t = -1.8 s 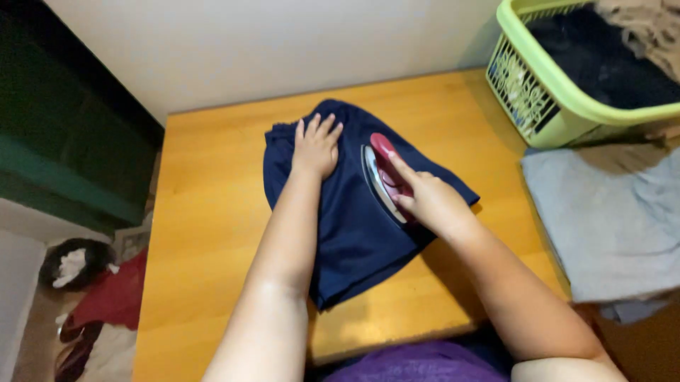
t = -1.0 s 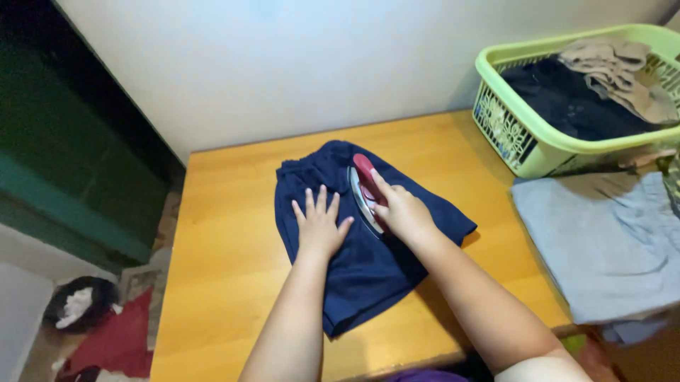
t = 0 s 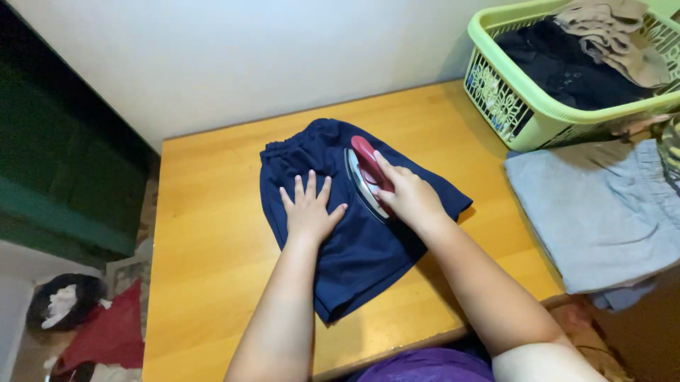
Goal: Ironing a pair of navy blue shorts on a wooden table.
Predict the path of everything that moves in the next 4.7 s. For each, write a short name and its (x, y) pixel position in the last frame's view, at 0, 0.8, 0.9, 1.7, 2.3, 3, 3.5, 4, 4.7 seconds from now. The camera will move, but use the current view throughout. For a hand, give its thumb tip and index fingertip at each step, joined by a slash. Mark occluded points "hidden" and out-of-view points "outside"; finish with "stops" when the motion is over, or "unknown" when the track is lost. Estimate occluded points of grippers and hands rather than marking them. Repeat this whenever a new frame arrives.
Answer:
red clothes iron: (369, 178) (402, 219) (386, 206) (414, 233) (377, 179) (390, 183) (413, 188) (395, 165) (373, 170)
left hand: (345, 207)/(327, 177) (345, 207)/(330, 181) (347, 211)/(331, 181) (354, 216)/(333, 182) (354, 214)/(333, 179) (354, 218)/(332, 180) (354, 220)/(333, 184) (358, 226)/(337, 186) (346, 214)/(321, 178)
right hand: (375, 195)/(375, 155) (418, 246)/(416, 202) (401, 230)/(400, 188) (437, 261)/(433, 214) (394, 201)/(391, 159) (408, 201)/(404, 164) (434, 204)/(435, 178) (410, 180)/(420, 153) (392, 186)/(399, 156)

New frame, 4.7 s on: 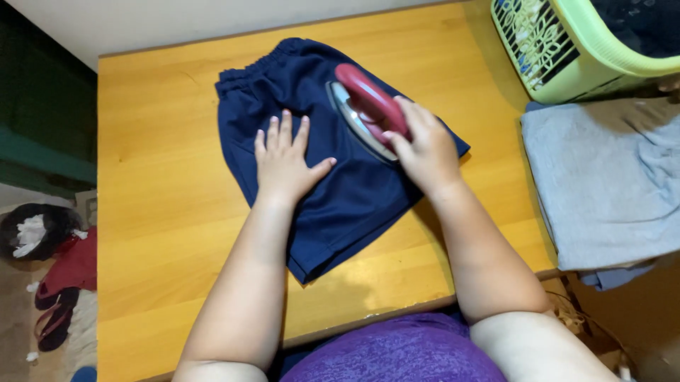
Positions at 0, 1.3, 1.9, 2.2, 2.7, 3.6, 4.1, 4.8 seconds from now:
red clothes iron: (367, 112) (433, 151) (390, 114) (440, 149) (389, 106) (388, 115) (420, 127) (373, 171)
left hand: (333, 162)/(304, 116) (332, 166)/(304, 122) (334, 165)/(304, 119) (332, 168)/(303, 123) (333, 164)/(305, 120) (332, 167)/(302, 122) (332, 168)/(304, 123) (280, 146)/(273, 117)
right hand: (388, 133)/(401, 96) (456, 167)/(459, 144) (406, 139)/(420, 94) (464, 173)/(465, 145) (404, 131)/(419, 85) (407, 139)/(424, 97) (450, 146)/(453, 118) (397, 199)/(386, 135)

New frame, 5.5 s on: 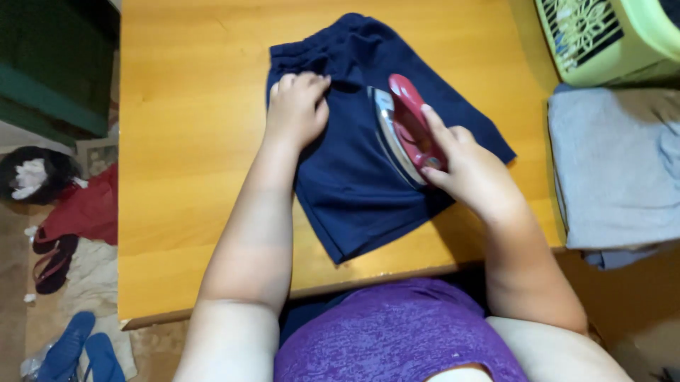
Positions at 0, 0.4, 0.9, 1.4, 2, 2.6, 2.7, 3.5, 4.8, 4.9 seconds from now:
red clothes iron: (407, 132) (413, 148) (381, 127) (400, 168) (396, 171) (335, 123) (333, 120) (307, 153) (325, 177) (336, 200)
navy blue shorts: (374, 140) (394, 154) (370, 145) stops
left hand: (323, 100)/(328, 82) (316, 90)/(324, 69) (314, 95)/(310, 62) (316, 94)/(311, 58) (297, 91)/(295, 62) (289, 82)/(279, 77) (286, 80)/(273, 72) (282, 92)/(277, 85) (275, 83)/(270, 79) (273, 83)/(268, 80)
right hand: (421, 170)/(425, 103) (433, 187)/(446, 129) (402, 164)/(399, 100) (419, 203)/(425, 143) (418, 209)/(415, 144) (349, 159)/(353, 94) (350, 159)/(349, 93) (322, 189)/(323, 128) (340, 216)/(336, 152) (357, 239)/(351, 178)

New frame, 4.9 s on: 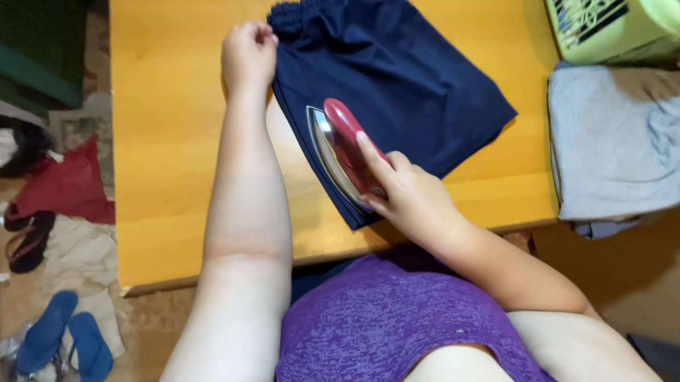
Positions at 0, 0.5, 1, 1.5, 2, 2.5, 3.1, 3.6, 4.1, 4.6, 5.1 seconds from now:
red clothes iron: (345, 156) (341, 122) (361, 138) (359, 121) (365, 112) (370, 100) (383, 125) (365, 108) (357, 91) (381, 127) (373, 109)
right hand: (365, 198)/(363, 132) (351, 160)/(357, 97) (378, 177)/(378, 113) (372, 157)/(378, 95) (378, 150)/(381, 87) (377, 139)/(390, 77) (397, 164)/(404, 103) (379, 145)/(385, 82) (366, 132)/(372, 65) (393, 164)/(403, 104) (382, 149)/(392, 87)

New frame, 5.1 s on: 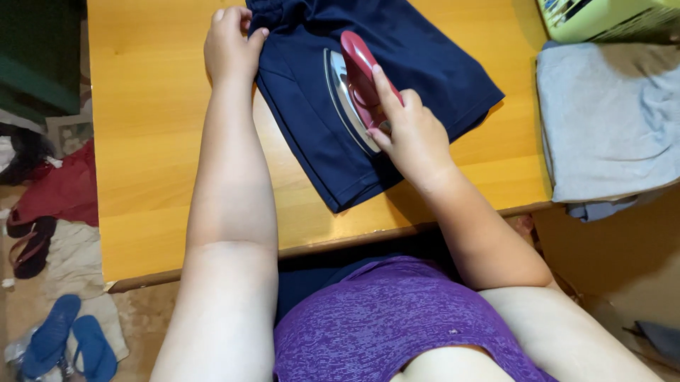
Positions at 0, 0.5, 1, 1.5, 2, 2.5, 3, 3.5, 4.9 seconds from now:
red clothes iron: (358, 94) (341, 57) (338, 52) (364, 104) (343, 69) (355, 95) (358, 88) (355, 83) (365, 90)
left hand: (265, 32)/(247, 18) (273, 31)/(248, 11) (264, 31)/(244, 10) (266, 29)/outside (267, 33)/outside stops
right hand: (370, 135)/(376, 70) (351, 98)/(353, 25) (343, 96)/(356, 22) (379, 144)/(380, 75) (360, 111)/(361, 39) (371, 138)/(374, 67) (374, 128)/(381, 55) (375, 126)/(374, 57) (385, 129)/(393, 63)

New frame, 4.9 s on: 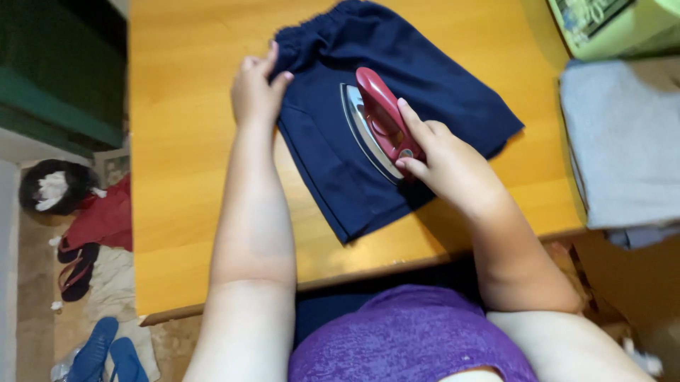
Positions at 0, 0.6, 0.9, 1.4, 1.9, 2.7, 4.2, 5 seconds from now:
red clothes iron: (379, 125) (360, 92) (369, 119) (365, 118) (374, 123) (352, 87) (383, 160) (389, 153)
left hand: (290, 76)/(274, 43) (293, 62)/(279, 20) (298, 76)/(301, 53) (292, 72)/(304, 47) (282, 81)/(302, 53) (284, 79)/(303, 53) (304, 77)/(301, 56) (302, 77)/(300, 58)
right hand: (400, 161)/(405, 99) (372, 123)/(378, 62) (385, 161)/(377, 91) (382, 159)/(378, 90) (389, 167)/(390, 94) (368, 135)/(364, 60) (399, 206)/(397, 134) (408, 201)/(403, 127)

